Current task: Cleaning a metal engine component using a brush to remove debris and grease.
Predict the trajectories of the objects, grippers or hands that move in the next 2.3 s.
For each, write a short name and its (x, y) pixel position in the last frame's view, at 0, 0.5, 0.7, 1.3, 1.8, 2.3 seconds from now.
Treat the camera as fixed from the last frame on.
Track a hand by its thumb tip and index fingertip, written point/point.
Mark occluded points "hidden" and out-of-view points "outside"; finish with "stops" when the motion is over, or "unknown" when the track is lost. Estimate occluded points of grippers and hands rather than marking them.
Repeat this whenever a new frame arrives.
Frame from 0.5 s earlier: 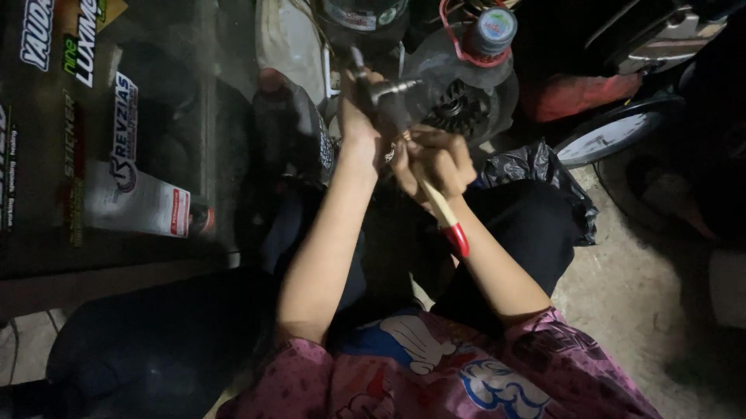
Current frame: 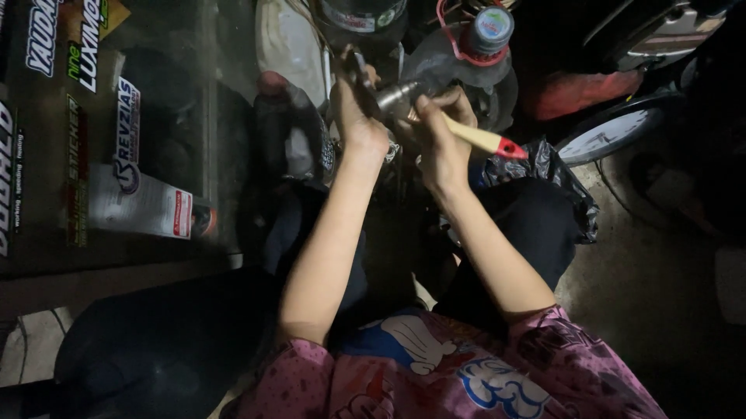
metal engine part with shaft: (378, 93) (377, 88) (371, 87) (385, 95) (394, 99) (403, 118)
paintbrush with red-tipped handle: (464, 133) (478, 118) (520, 112) (512, 116) (516, 108) (519, 101)
left hand: (344, 61)/(356, 68) (342, 50)/(356, 53) (336, 55)/(349, 52) (364, 52)/(367, 47) (385, 54)/(395, 89) (414, 72)/(399, 118)
right hand: (423, 99)/(434, 114) (453, 90)/(458, 95) (485, 82)/(500, 90) (456, 94)/(476, 109) (467, 97)/(485, 98) (465, 103)/(481, 102)

